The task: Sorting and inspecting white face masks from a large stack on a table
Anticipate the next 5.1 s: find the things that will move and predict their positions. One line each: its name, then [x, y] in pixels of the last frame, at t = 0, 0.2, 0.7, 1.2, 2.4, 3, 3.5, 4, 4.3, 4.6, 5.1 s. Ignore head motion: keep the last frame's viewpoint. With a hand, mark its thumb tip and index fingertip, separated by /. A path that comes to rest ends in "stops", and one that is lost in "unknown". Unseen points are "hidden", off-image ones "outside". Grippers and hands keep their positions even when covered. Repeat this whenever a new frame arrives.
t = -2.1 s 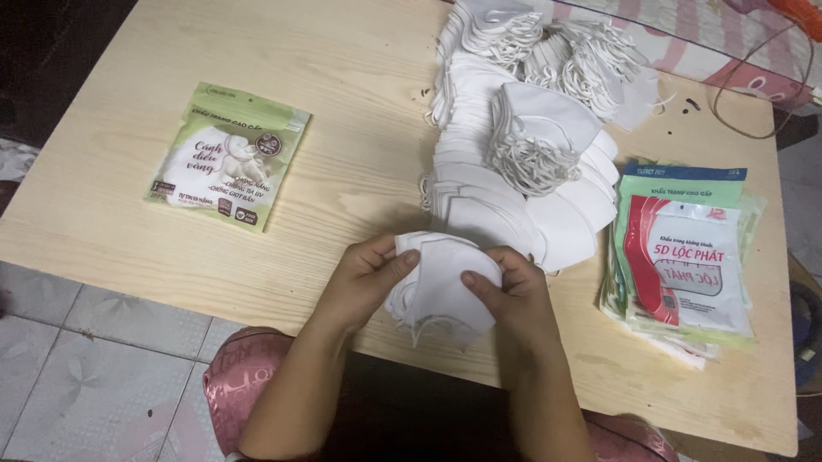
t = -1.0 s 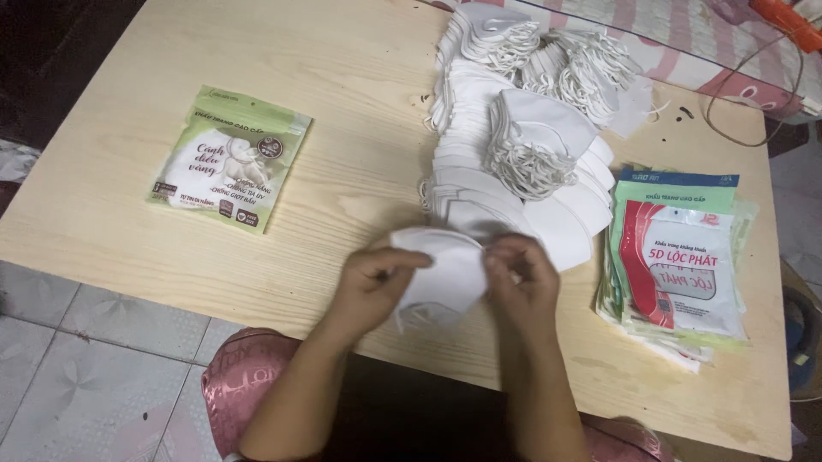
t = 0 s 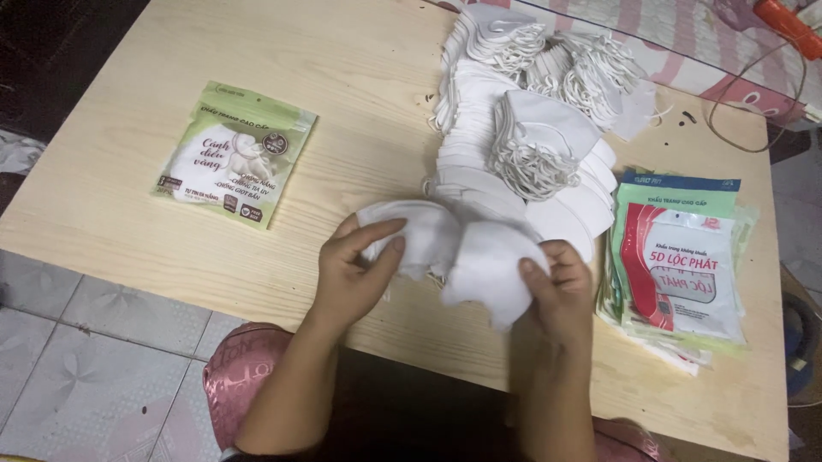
bunch of white face masks: [408, 236] [441, 272] [399, 237] [395, 235] [441, 273] [426, 259] [404, 243] [402, 239] [436, 278] [440, 280] [432, 266]
white face mask: hidden hidden hidden hidden hidden hidden [485, 235] [509, 270] hidden hidden hidden
left hand: [399, 241]/[402, 223] [424, 260]/[422, 240] [374, 229]/[379, 224] [361, 221]/[366, 216] [415, 247]/[425, 240] [405, 244]/[412, 230] [375, 227]/[379, 218] [381, 231]/[384, 222] [415, 248]/[423, 239] [421, 257]/[430, 249] [413, 250]/[421, 241]
right hand: [529, 262]/[537, 256] [489, 266]/[496, 263] [499, 248]/[515, 239] [495, 256]/[513, 234] [487, 261]/[495, 263] [484, 254]/[493, 250] [491, 256]/[509, 237] [520, 272]/[539, 256] [465, 284]/[475, 267] [465, 278]/[474, 265] [500, 251]/[514, 242]

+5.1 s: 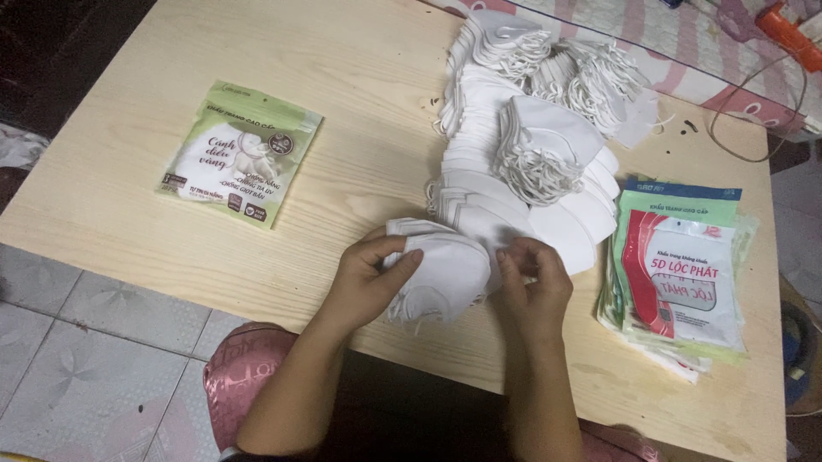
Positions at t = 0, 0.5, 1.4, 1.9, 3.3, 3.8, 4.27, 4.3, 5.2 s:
bunch of white face masks: [437, 268] [436, 268] [430, 264] [426, 261] [447, 276] [403, 239] [443, 266] [444, 265] [467, 270]
white face mask: hidden hidden hidden hidden hidden [486, 239] [494, 228] [493, 228] [552, 276]
left hand: [419, 252]/[426, 243] [419, 253]/[426, 240] [410, 248]/[417, 237] [407, 245]/[412, 237] [433, 259]/[434, 243] [380, 227]/[380, 215] [402, 243]/[408, 234] [405, 243]/[411, 235] [454, 256]/[465, 246]
right hand: [504, 254]/[518, 246] [499, 257]/[521, 230] [505, 250]/[518, 247] [516, 244]/[530, 250] [478, 271]/[494, 254] [499, 256]/[522, 227] [501, 257]/[521, 227] [502, 257]/[519, 228] [585, 263]/[608, 259]

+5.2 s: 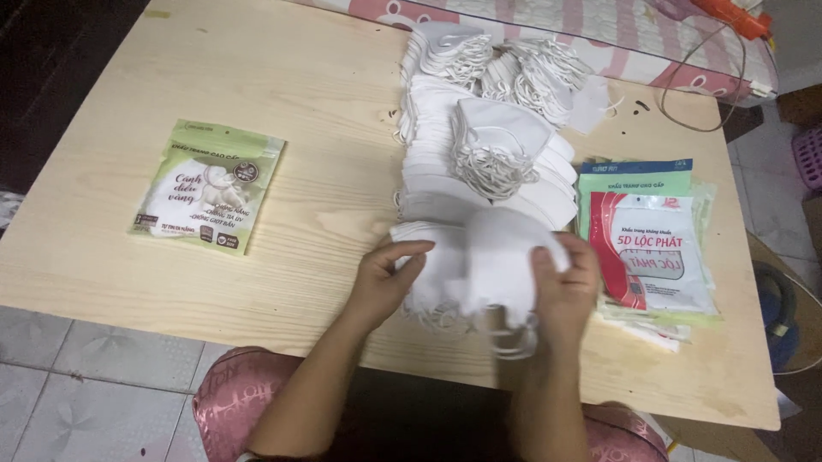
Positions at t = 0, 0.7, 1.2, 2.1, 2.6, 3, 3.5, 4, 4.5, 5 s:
bunch of white face masks: [434, 267] [449, 258] [437, 261] [444, 267] [422, 252] [354, 224] [361, 227] [403, 256] stops
left hand: [420, 255]/[430, 244] [426, 239]/[436, 237] [390, 237]/[414, 233] [385, 237]/[402, 227] [376, 232]/[388, 224] [295, 217]/[304, 207] [309, 214]/[320, 203] [361, 232]/[372, 224] stops
right hand: [536, 244]/[556, 238] [475, 247]/[484, 245] [469, 254]/[475, 252] [485, 257]/[491, 255] [471, 252]/[471, 253] [442, 270]/[468, 216] [459, 231]/[483, 206] [474, 229]/[488, 211] [475, 231]/[487, 222] [492, 228]/[496, 228]

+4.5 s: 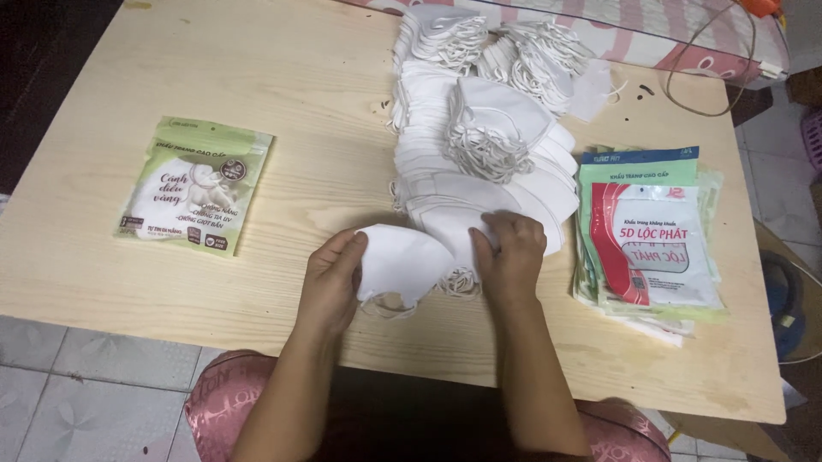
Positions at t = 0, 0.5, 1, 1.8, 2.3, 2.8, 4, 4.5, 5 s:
bunch of white face masks: [401, 263] [395, 260] [393, 257] [421, 276] [420, 277] [418, 277] [421, 270] [421, 267] [379, 243]
white face mask: [460, 234] [460, 241] [460, 237] [438, 278] hidden hidden hidden hidden hidden
left hand: [361, 238]/[372, 229] [355, 237]/[366, 228] [350, 233]/[361, 224] [375, 241]/[389, 234] [380, 242]/[400, 241] [384, 245]/[402, 242] [375, 244]/[396, 241] [383, 255]/[395, 237] [330, 230]/[339, 215]
right hand: [471, 228]/[483, 219] [489, 226]/[492, 225] [480, 226]/[490, 223] [464, 257]/[470, 244] [452, 259]/[458, 249] [443, 260]/[453, 251] [462, 244]/[463, 248] [467, 242]/[467, 242] [470, 247]/[492, 216]

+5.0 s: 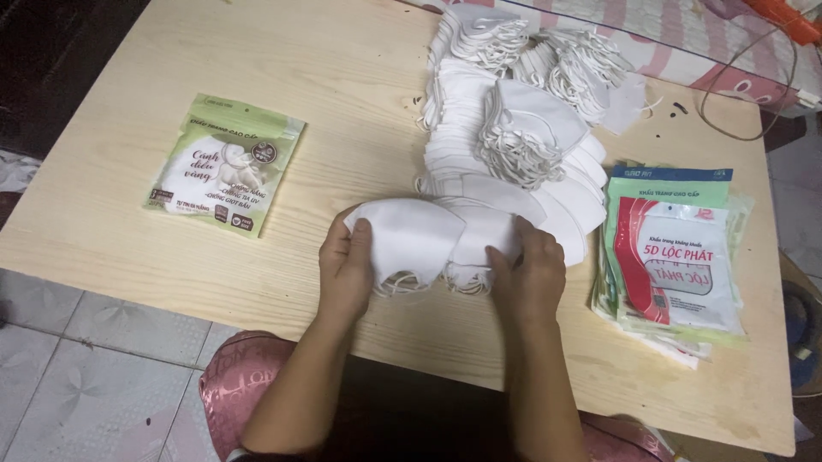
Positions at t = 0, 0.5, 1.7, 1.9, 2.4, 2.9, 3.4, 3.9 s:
bunch of white face masks: [407, 239] [412, 243] [441, 264] [424, 249] [419, 246] [399, 232] [442, 271] [447, 273]
white face mask: hidden hidden hidden hidden [488, 241] [528, 239] hidden hidden
left hand: [360, 221]/[370, 207] [367, 224]/[378, 209] [401, 234]/[421, 223] [377, 226]/[395, 212] [370, 222]/[387, 209] [344, 218]/[358, 201] [402, 236]/[424, 225] [418, 247]/[429, 227]
right hand: [495, 251]/[521, 222] [509, 236]/[520, 228] [475, 252]/[476, 255] [485, 242]/[508, 222] [481, 253]/[505, 226] [554, 242]/[562, 248] [467, 266]/[477, 265] [456, 266]/[468, 260]

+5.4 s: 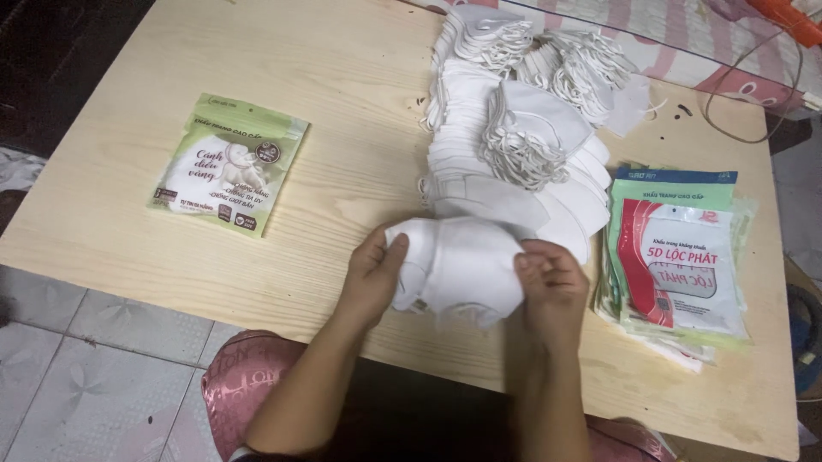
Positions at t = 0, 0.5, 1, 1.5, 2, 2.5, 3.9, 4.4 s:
bunch of white face masks: [421, 263] [446, 271] [445, 272] [443, 274] [453, 278] [409, 233] [438, 258] [428, 245]
left hand: [401, 238]/[412, 221] [399, 234]/[421, 227] [400, 238]/[424, 241] [402, 237]/[425, 240] [434, 264]/[443, 252] [368, 228]/[375, 197] [399, 234]/[414, 228] [385, 222]/[397, 215]
right hand: [525, 256]/[534, 247] [490, 258]/[492, 249] [483, 259]/[485, 249] [490, 258]/[495, 249] [464, 269]/[475, 247] [485, 257]/[511, 220] [512, 401]/[533, 378] unknown

